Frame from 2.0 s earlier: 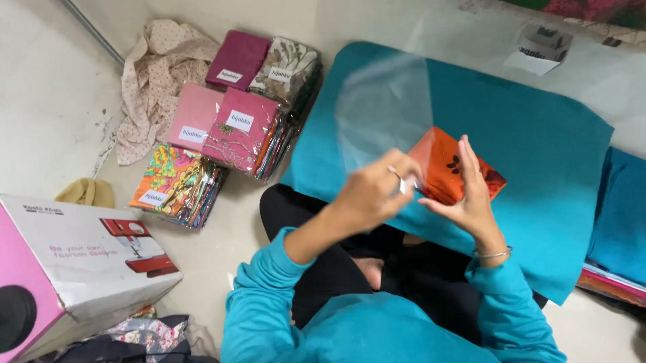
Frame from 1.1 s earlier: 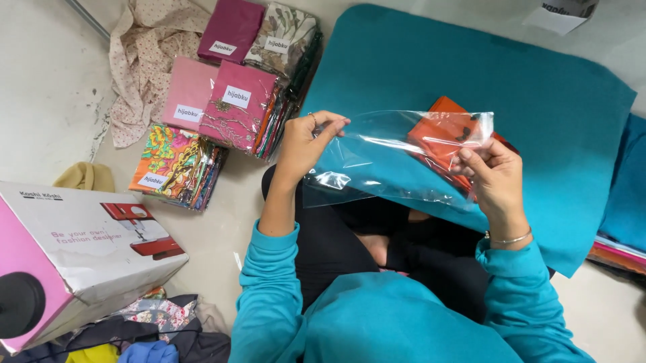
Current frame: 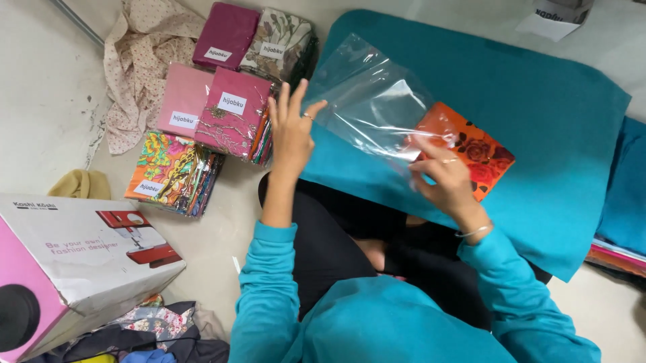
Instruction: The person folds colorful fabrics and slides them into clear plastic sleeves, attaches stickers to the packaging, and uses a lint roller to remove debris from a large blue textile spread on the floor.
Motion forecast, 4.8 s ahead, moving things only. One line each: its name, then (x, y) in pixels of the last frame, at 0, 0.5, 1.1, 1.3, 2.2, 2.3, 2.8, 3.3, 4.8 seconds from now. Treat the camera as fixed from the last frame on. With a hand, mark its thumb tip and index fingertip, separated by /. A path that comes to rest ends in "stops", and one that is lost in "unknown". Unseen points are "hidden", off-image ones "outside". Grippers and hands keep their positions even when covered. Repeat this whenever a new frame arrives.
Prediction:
clear plastic sleeve: (368, 101) (356, 124) (353, 113) (350, 111) (364, 108) (364, 110) (375, 118) (374, 113) (378, 97)
folded orange floral fabric: (462, 149) (462, 149) (462, 147) (462, 148) (474, 140) (484, 141) (441, 178) (438, 171) (443, 159)
left hand: (303, 132)/(321, 106) (371, 157)/(359, 136) (362, 160)/(362, 149) (361, 157)/(360, 150) (369, 159)/(371, 151) (375, 157)/(376, 147) (398, 166)/(410, 147) (395, 166)/(414, 148) (394, 167)/(419, 137)
right hand: (412, 167)/(412, 166) (435, 178)/(448, 150) (457, 168)/(459, 165) (445, 187)/(450, 164) (486, 158)/(492, 140) (499, 160)/(504, 145) (456, 187)/(445, 172) (440, 189)/(437, 169) (399, 178)/(401, 152)

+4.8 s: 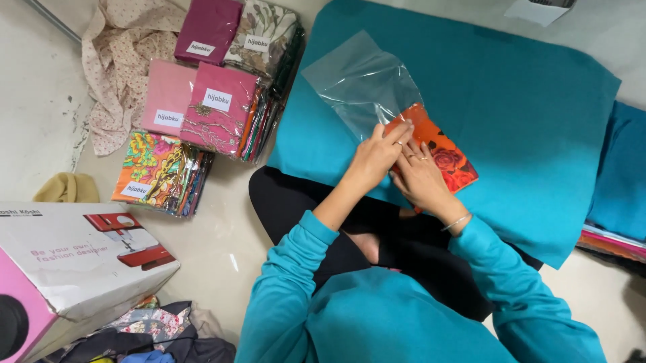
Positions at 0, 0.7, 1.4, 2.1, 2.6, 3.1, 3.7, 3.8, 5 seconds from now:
clear plastic sleeve: (367, 91) (362, 89) (359, 88) (349, 101) (345, 97) (348, 100) (355, 103) (360, 106) (381, 96)
folded orange floral fabric: (432, 153) (433, 159) (424, 150) (417, 148) (418, 151) (417, 155) (415, 155) (418, 152) (439, 157)
left hand: (386, 162)/(410, 130) (399, 137)/(410, 121) (378, 142)/(373, 139) (386, 160)/(393, 135) (405, 143)/(406, 121) (412, 115)/(416, 112) (422, 111)/(422, 109) (429, 115)/(431, 111) (410, 126)/(394, 122)
right hand: (391, 172)/(391, 146) (466, 162)/(471, 156) (392, 172)/(391, 144) (397, 153)/(391, 138) (453, 169)/(469, 154) (431, 174)/(445, 161) (446, 161)/(444, 148) (451, 158)/(449, 147) (450, 181)/(457, 166)

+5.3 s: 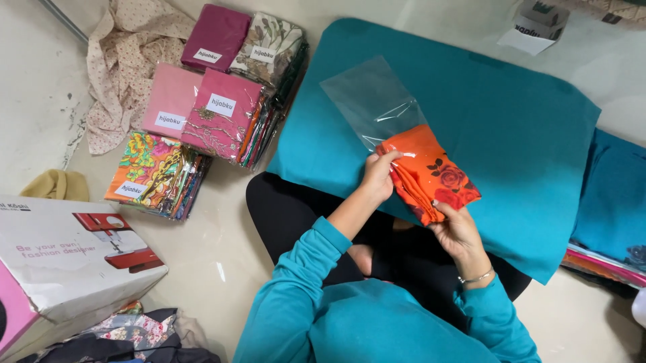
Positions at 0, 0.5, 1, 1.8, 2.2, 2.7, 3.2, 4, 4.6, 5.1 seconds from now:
clear plastic sleeve: (378, 109) (386, 119) (383, 121) (382, 130) (382, 140) (375, 132) (398, 127) (394, 127) stops
folded orange floral fabric: (429, 171) (426, 163) (415, 159) (408, 156) (410, 157) (399, 155) (406, 139) (401, 139) (401, 139) (392, 120)
left hand: (404, 151)/(394, 149) (416, 164)/(407, 158) (415, 158)/(407, 156) (419, 177)/(411, 166) (439, 227)/(430, 228) (435, 145)/(438, 145) (439, 167)/(432, 165) (402, 170)/(410, 152) (385, 191)/(381, 169) (385, 192)/(384, 171)
right hand: (438, 204)/(441, 192) (438, 192)/(442, 181) (442, 178)/(437, 175) (433, 173)/(437, 164) (450, 166)/(449, 163) (441, 172)/(445, 157) (433, 168)/(441, 156) (422, 180)/(413, 164) (385, 179)/(385, 147) (372, 154)/(370, 125)

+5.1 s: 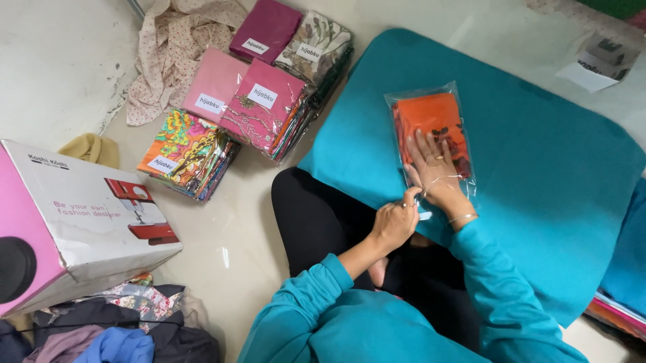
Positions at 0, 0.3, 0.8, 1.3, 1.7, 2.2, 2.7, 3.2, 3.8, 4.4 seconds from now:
clear plastic sleeve: (431, 146) (433, 147) (433, 151) (426, 149) (426, 148) (423, 149) (420, 146) (419, 152) (426, 154) (421, 156)
folded orange floral fabric: (432, 136) (431, 131) (431, 133) (425, 131) (423, 130) (423, 134) (421, 133) (417, 136) (423, 133) (417, 137)
left hand: (414, 208)/(417, 187) (415, 208)/(415, 187) (416, 210)/(418, 190) (415, 211)/(418, 190) (416, 211)/(418, 190) (414, 213)/(416, 193) (417, 214)/(421, 194) (401, 129)/(403, 108) (406, 132)/(407, 109) (404, 206)/(410, 198)
right hand: (406, 168)/(409, 138) (412, 163)/(410, 137) (421, 157)/(412, 138) (398, 149)/(407, 121) (394, 150)/(400, 117) (394, 141)/(396, 112) (397, 149)/(391, 114) (391, 149)/(394, 126) (410, 195)/(409, 160) (433, 223)/(443, 200)

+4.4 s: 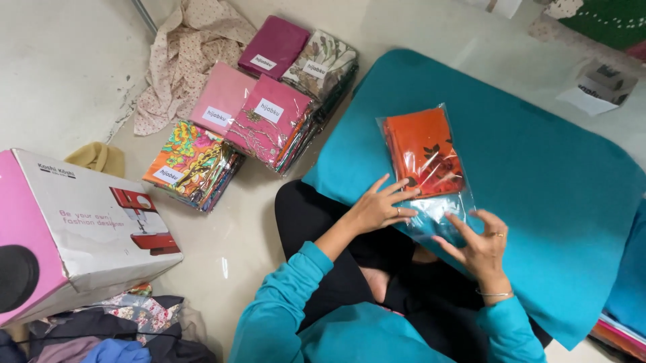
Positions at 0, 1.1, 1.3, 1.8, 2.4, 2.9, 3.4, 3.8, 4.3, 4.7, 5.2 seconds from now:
clear plastic sleeve: (426, 171) (423, 170) (421, 171) (419, 174) (420, 177) (420, 177) (420, 177) (413, 182) (408, 177) (415, 181) (410, 184)
folded orange floral fabric: (423, 153) (404, 163) (404, 166) (403, 169) (403, 170) (403, 170) (403, 170) (398, 171) (393, 171) (402, 176) (395, 179)
white hijabku label: hidden hidden hidden hidden hidden hidden hidden (612, 132) (516, 211) (513, 214) (465, 225)
left hand: (409, 221)/(415, 214) (436, 136)/(441, 121) (419, 160)/(424, 143) (412, 164)/(406, 136) (411, 166)/(407, 137) (409, 165)/(405, 138) (410, 164)/(406, 137) (434, 189)/(442, 155) (452, 244)/(456, 243) (456, 247)/(459, 242) (471, 235)/(460, 235)
right hand: (437, 239)/(448, 217) (489, 212)/(508, 202) (481, 188)/(490, 169) (411, 177)/(421, 152) (597, 120)/(604, 100) (604, 86)/(604, 81) (597, 86)/(602, 88) (610, 120)/(608, 119) (527, 214)/(533, 211) (527, 222)/(531, 206) (475, 233)/(476, 221)

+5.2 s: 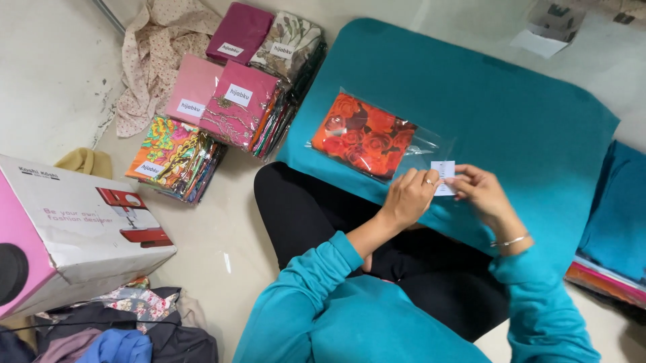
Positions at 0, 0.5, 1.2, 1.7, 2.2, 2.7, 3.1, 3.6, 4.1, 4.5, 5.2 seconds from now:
clear plastic sleeve: (382, 141) (389, 150) (389, 149) (392, 148) (392, 150) (393, 150) (394, 154) (395, 162) (427, 139) (473, 91) (426, 156)
folded orange floral fabric: (363, 135) (374, 142) (374, 142) (374, 142) (374, 142) (374, 142) (374, 142) (379, 146) (400, 135) (444, 107) (425, 134)
white hijabku label: (443, 177) (403, 153) (386, 157) (378, 147) (373, 146) (365, 139) (364, 137) (364, 137) (373, 128) (409, 132) hidden
left hand: (441, 179)/(431, 180) (448, 190)/(440, 194) (440, 187)/(440, 194) (439, 188)/(442, 196) (443, 192)/(443, 200) (442, 196)/(447, 199) (451, 201)/(446, 201) (429, 155)/(431, 131) (443, 126)/(442, 115) (441, 69)/(437, 58) (397, 184)/(392, 182)
right hand: (451, 182)/(451, 170) (412, 163)/(414, 151) (394, 162)/(387, 155) (382, 152)/(379, 141) (381, 160)/(378, 149) (381, 161)/(374, 144) (397, 178)/(390, 152) (489, 193)/(485, 185) (457, 199)/(492, 162) (491, 108)/(495, 98) (454, 195)/(451, 187)

